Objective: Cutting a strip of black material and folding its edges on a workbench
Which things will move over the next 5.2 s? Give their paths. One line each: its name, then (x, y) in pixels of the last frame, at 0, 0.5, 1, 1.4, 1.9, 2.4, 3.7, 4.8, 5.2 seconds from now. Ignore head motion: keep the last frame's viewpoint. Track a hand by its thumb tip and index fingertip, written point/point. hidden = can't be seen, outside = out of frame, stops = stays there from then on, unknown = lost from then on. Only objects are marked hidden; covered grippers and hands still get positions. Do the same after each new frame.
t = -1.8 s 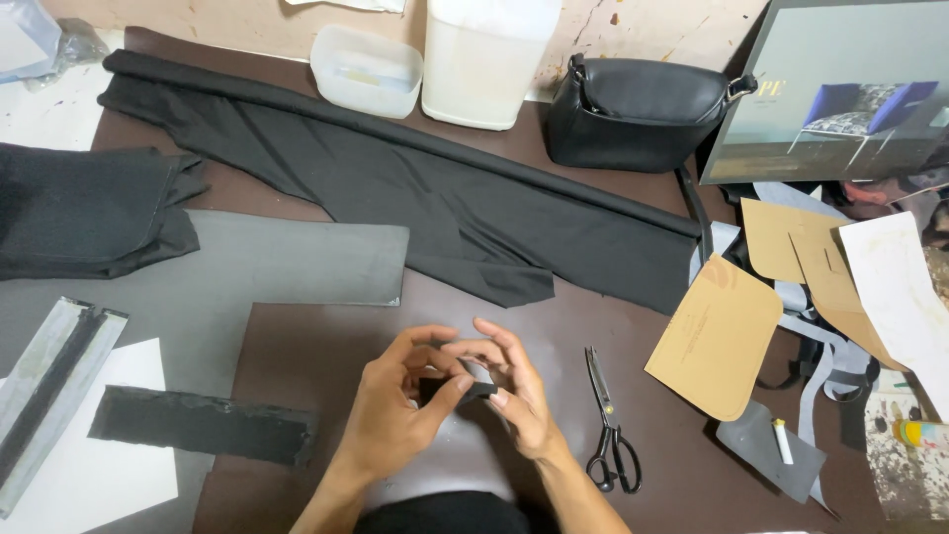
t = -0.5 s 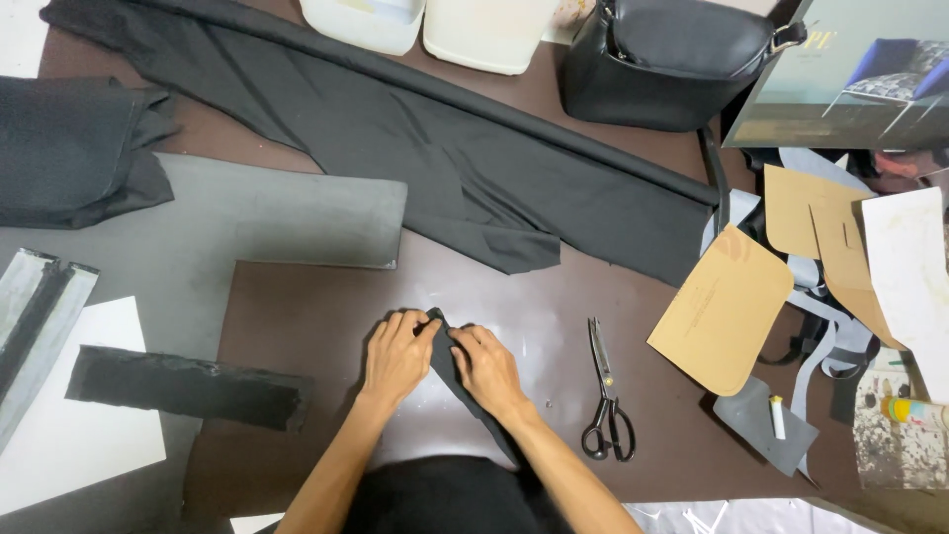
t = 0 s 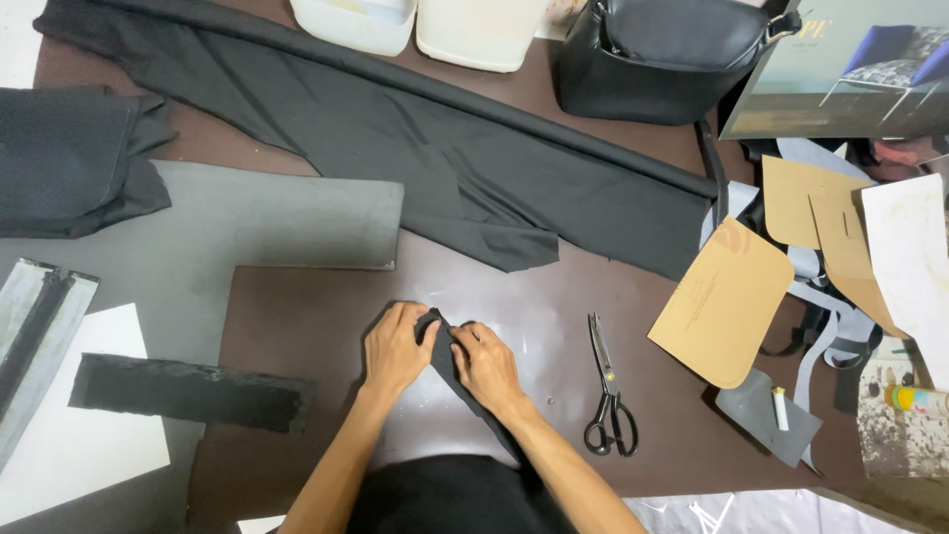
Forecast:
left hand: (436, 323)/(424, 314) (435, 311)/(426, 298) (434, 316)/(423, 299) (436, 314)/(416, 292) (431, 315)/(420, 290) (433, 311)/(410, 282) (435, 309)/(430, 300) (437, 312)/(412, 285) (436, 314)/(423, 292)
right hand: (454, 347)/(451, 334) (438, 330)/(452, 302) (446, 315)/(452, 291) (444, 317)/(449, 290) (442, 318)/(451, 291) stops

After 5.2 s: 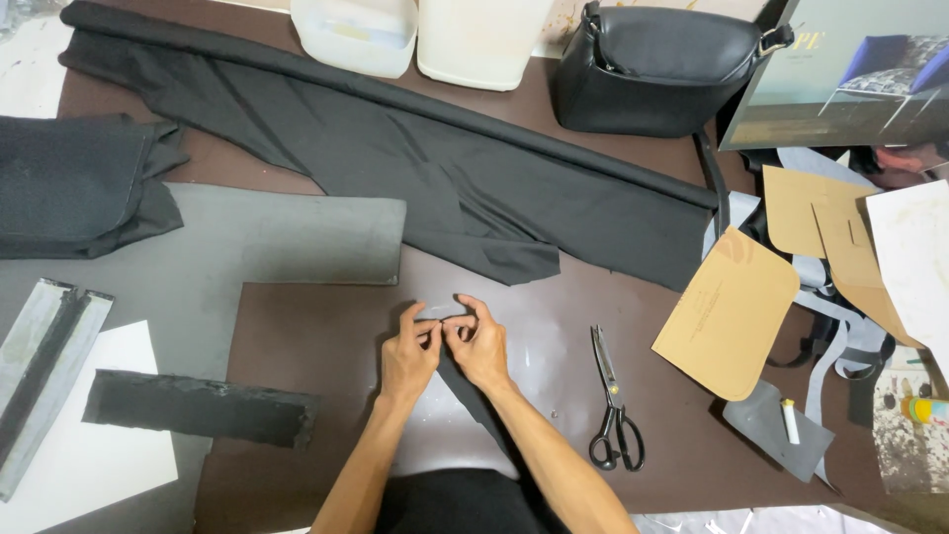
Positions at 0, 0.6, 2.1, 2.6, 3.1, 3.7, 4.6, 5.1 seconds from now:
black fabric strip: (476, 406) (478, 404) (473, 398) (477, 400) (471, 405) (436, 404) (432, 395) (431, 395)
left hand: (438, 327)/(424, 305) (432, 319)/(429, 304) (410, 298)/(412, 291) (427, 328)/(420, 316) (437, 323)/(433, 318) (438, 349)/(445, 325) (452, 321)/(443, 299) (449, 318)/(440, 302)
right hand: (446, 332)/(457, 301) (456, 326)/(465, 308) (458, 343)/(450, 335) (462, 342)/(450, 335) (454, 342)/(453, 323) (437, 399)/(457, 382) (454, 354)/(455, 342) (455, 354)/(454, 339)

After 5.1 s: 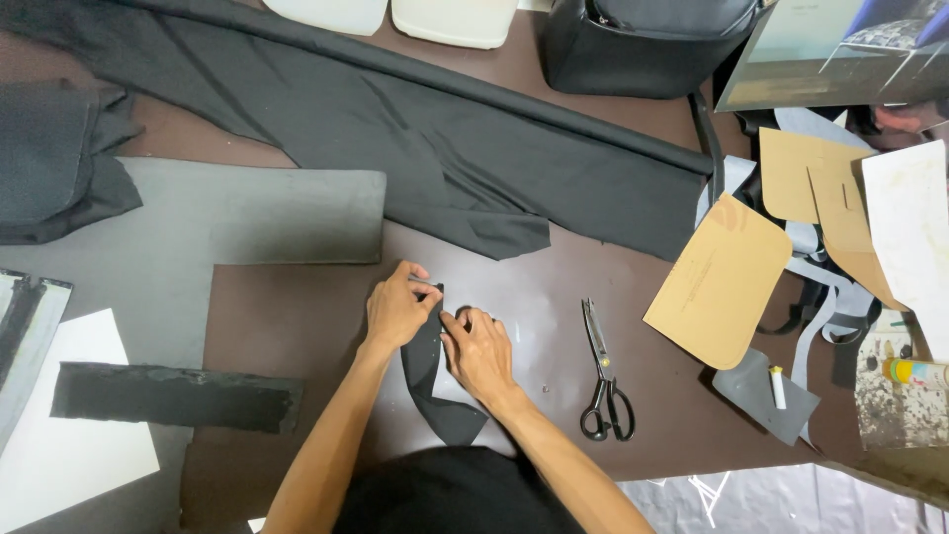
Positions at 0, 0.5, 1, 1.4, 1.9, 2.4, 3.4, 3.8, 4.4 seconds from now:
left hand: (436, 297)/(426, 281) (436, 298)/(428, 281) (436, 298)/(428, 281) (435, 298)/(427, 283) (435, 298)/(427, 281) (434, 298)/(427, 281) (432, 326)/(439, 311) (433, 328)/(443, 310) (427, 321)/(438, 305)
right hand: (443, 335)/(442, 319) (442, 335)/(442, 317) (442, 334)/(441, 320) (443, 335)/(442, 316) (444, 335)/(443, 309) (443, 335)/(444, 305) (454, 330)/(454, 296) (450, 315)/(445, 308) (441, 312)/(442, 309)

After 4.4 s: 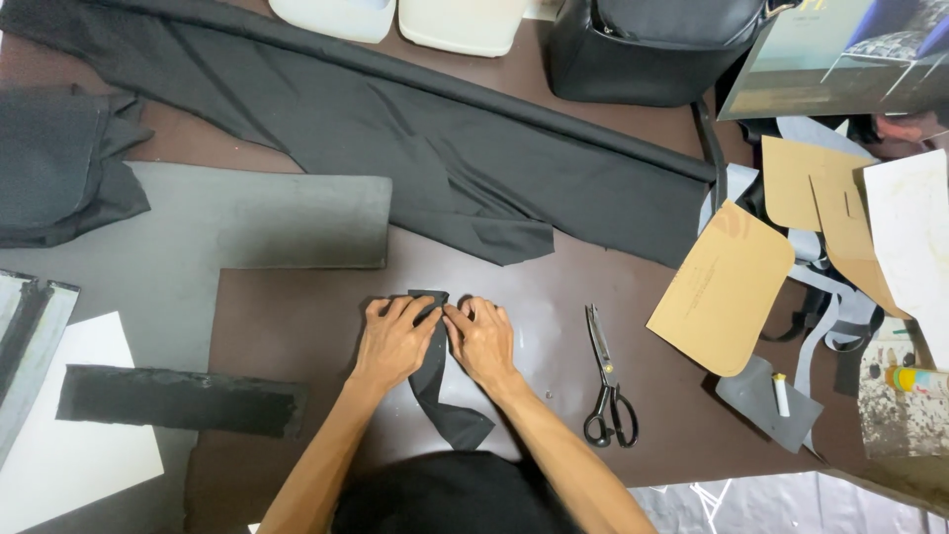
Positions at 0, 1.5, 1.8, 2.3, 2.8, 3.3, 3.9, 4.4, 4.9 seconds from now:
black fabric strip: (427, 383) (426, 381) (426, 381) (426, 382) (425, 382) (425, 382) (426, 379) (473, 382) (492, 376)
left hand: (431, 326)/(442, 310) (430, 325)/(443, 310) (429, 326)/(441, 315) (433, 327)/(443, 310) (433, 328)/(444, 309) (430, 322)/(442, 304) (427, 307)/(421, 301) (423, 329)/(413, 295) (419, 346)/(417, 334)
right hand: (445, 317)/(446, 314) (446, 334)/(446, 326) (445, 334)/(444, 326) (445, 335)/(444, 326) (444, 334)/(446, 326) (443, 335)/(447, 325) (437, 351)/(450, 340) (489, 403)/(496, 393) (450, 357)/(442, 332)

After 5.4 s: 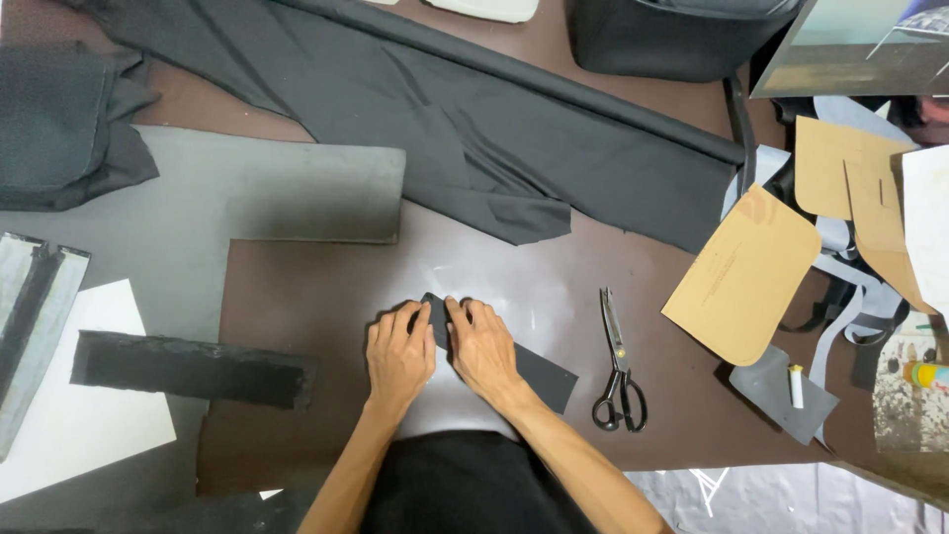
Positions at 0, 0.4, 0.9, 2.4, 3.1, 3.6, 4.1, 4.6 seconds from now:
black fabric strip: (516, 360) (504, 353) (485, 356) stops
left hand: (427, 324)/(428, 307) (426, 321)/(423, 308) (418, 303)/(408, 299) (421, 298)/(408, 295) (421, 296)/(408, 294) stops
right hand: (452, 325)/(448, 303) (438, 300)/(450, 306) (435, 299)/(443, 305) (431, 293)/(440, 299) stops

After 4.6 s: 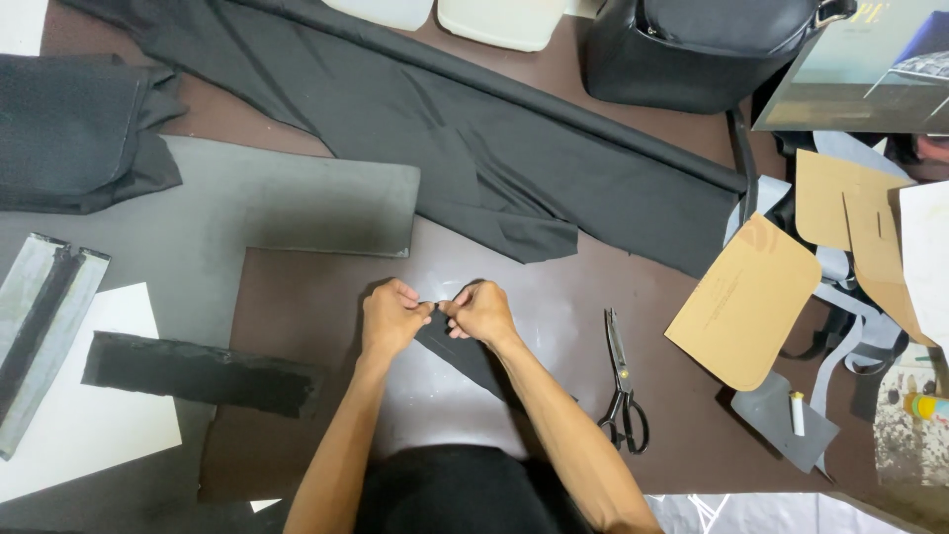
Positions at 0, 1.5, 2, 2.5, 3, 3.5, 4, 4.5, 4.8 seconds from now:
black fabric strip: (486, 368) (488, 374) (500, 369) (490, 352) (452, 372) (484, 357) (501, 379) (528, 386) (531, 362)
left hand: (429, 308)/(416, 302) (428, 322)/(414, 303) (431, 323)/(423, 300) (458, 341)/(434, 297) (445, 347)/(424, 303) (455, 359)/(456, 320) (481, 365)/(479, 376) (475, 411)/(466, 396) (438, 398)/(434, 363)
right hand: (441, 307)/(450, 314) (441, 319)/(449, 313) (449, 334)/(450, 310) (460, 338)/(455, 339) (472, 350)/(470, 362) (457, 381)/(465, 328) (536, 359)/(521, 356) (630, 351)/(619, 361) (670, 324)/(672, 326)

